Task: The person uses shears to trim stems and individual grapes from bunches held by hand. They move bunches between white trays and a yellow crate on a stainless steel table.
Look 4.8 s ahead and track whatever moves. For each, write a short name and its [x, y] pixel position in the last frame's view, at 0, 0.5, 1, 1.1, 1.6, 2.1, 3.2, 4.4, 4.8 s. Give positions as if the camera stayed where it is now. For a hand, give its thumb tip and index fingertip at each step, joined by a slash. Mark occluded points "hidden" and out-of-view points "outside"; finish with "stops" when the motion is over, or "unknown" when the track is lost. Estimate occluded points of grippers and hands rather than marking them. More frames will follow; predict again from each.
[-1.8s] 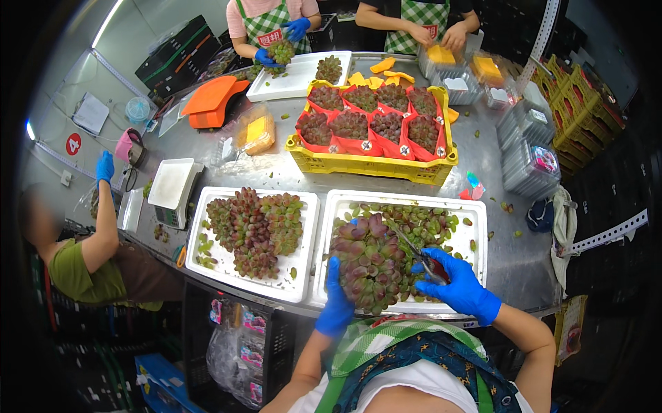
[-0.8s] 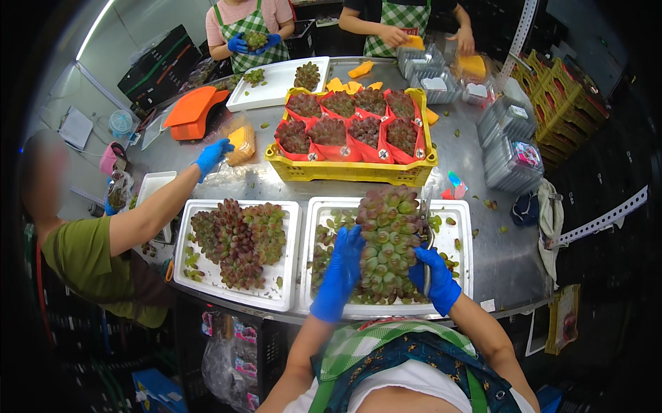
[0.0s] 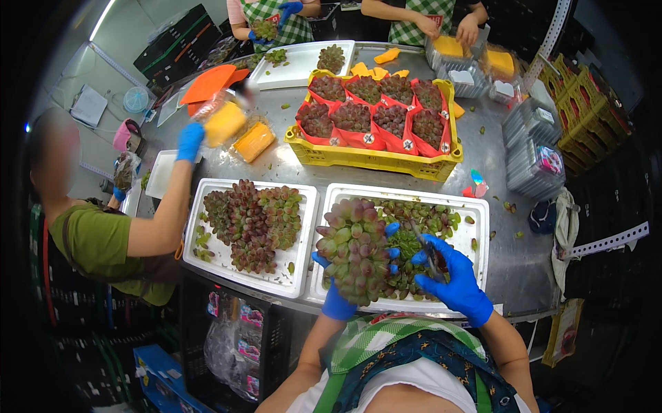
large red-green grape bunch: [356, 251] [364, 248] [365, 250] [367, 250] [365, 250] [360, 250] [361, 248] [355, 253] [371, 253]
red-handled metal shears: [429, 253] [404, 263] [394, 246] [393, 248] [420, 252] [424, 263] [415, 261] [434, 256] [430, 259]
left hand: [333, 240]/[372, 227] [329, 246]/[372, 228] [331, 250]/[362, 224] [335, 255]/[361, 228] [372, 283]/[370, 248] [378, 287]/[374, 262] [370, 285]/[369, 269] [357, 253]/[359, 227] [349, 260]/[366, 240]
right hand: [416, 280]/[423, 238] [404, 281]/[400, 242] [389, 270]/[399, 234] [389, 271]/[400, 236] [414, 272]/[411, 239] [448, 276]/[436, 246] [439, 275]/[427, 246] [432, 278]/[437, 247] [413, 285]/[418, 244]

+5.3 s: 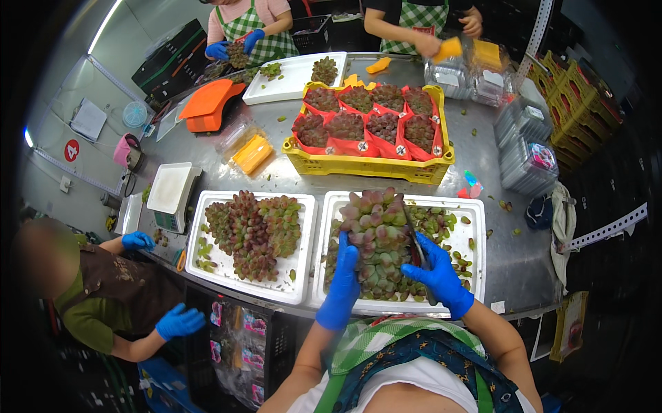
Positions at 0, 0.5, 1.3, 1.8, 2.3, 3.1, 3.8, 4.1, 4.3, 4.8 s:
large red-green grape bunch: [376, 243] [366, 253] [369, 256] [370, 258] [371, 259] [372, 258] [387, 244] [399, 246] [391, 245] [371, 253]
red-handled metal shears: [417, 246] [418, 255] [421, 256] [420, 260] [419, 261] [420, 260] [423, 241] [435, 242] [428, 238] [440, 250]
left hand: [347, 242]/[353, 227] [330, 255]/[353, 237] [337, 269]/[355, 253] [336, 268]/[360, 256] [337, 270]/[360, 258] [340, 269]/[359, 255] [382, 253]/[352, 218] [371, 253]/[349, 214] [355, 253]/[367, 237] [360, 267]/[367, 244]
right hand: [403, 269]/[409, 233] [434, 280]/[425, 243] [455, 269]/[446, 245] [454, 279]/[445, 251] [455, 263]/[439, 240] [450, 270]/[438, 246] [412, 257]/[408, 240] [424, 257]/[410, 241] [417, 261]/[407, 239] [426, 274]/[423, 227]

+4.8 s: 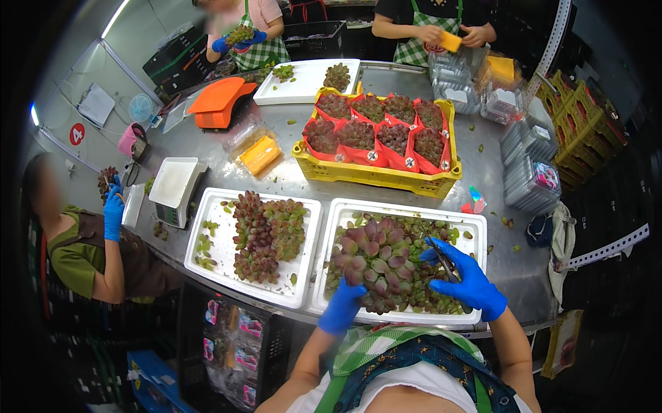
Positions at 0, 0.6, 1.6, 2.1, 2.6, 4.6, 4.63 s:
large red-green grape bunch: [375, 262] [405, 240] [361, 258] [372, 263] [371, 264] [371, 273] [371, 273]
red-handled metal shears: [445, 262] [439, 255] [450, 271] [443, 265] [435, 283] [440, 275] [440, 275]
left hand: [365, 275]/[372, 252] [409, 272]/[378, 225] [339, 262]/[353, 246] [348, 274]/[353, 254] [352, 282]/[351, 259] [346, 281]/[366, 272] [345, 281]/[367, 272]
right hand: [429, 285]/[429, 239] [424, 274]/[416, 245] [438, 289]/[438, 250] [443, 281]/[443, 257] [433, 303]/[434, 285] [440, 294]/[444, 273] [440, 295]/[444, 273]

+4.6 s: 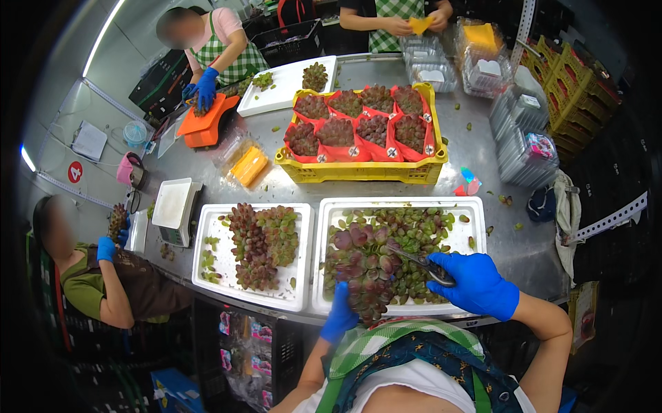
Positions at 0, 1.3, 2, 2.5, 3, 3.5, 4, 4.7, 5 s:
large red-green grape bunch: [365, 269] [387, 258] [372, 262] [355, 261] [373, 262] [378, 262] [372, 260] [375, 262] [369, 262]
red-handled metal shears: [428, 266] [428, 252] [413, 258] [424, 262] [387, 264] [422, 242] [421, 252] [416, 256] [420, 253]
left hand: [339, 280]/[362, 269] [388, 274]/[360, 237] [344, 258]/[369, 246] [336, 259]/[365, 244] [348, 262]/[364, 251] [352, 259]/[376, 250] [342, 260]/[361, 249] [347, 262]/[364, 253] [340, 263]/[363, 251]
right hand: [430, 287]/[433, 264] [414, 266]/[417, 239] [402, 277]/[401, 241] [406, 285]/[409, 245] [387, 279]/[389, 253] [405, 263]/[406, 238] [449, 243]/[427, 231] [442, 245]/[428, 236] [430, 258]/[421, 235]

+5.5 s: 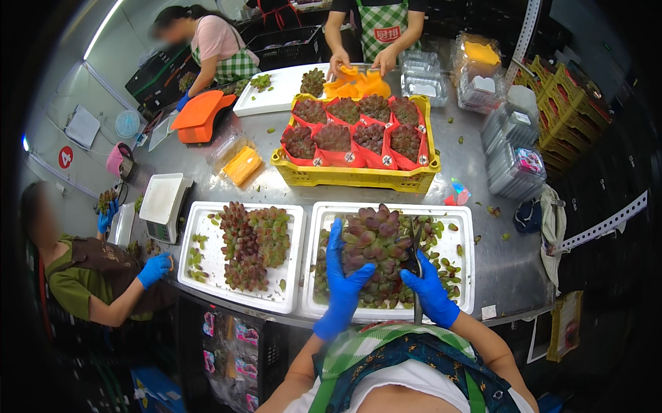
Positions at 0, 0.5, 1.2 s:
large red-green grape bunch: [378, 251] [383, 252] [353, 256]
red-handled metal shears: [415, 258] [421, 259] [438, 259]
left hand: [372, 264]/[338, 228] [346, 254]/[359, 237] [325, 262]/[350, 246]
right hand: [400, 272]/[403, 246] [407, 271]/[399, 247] [431, 268]/[419, 255]

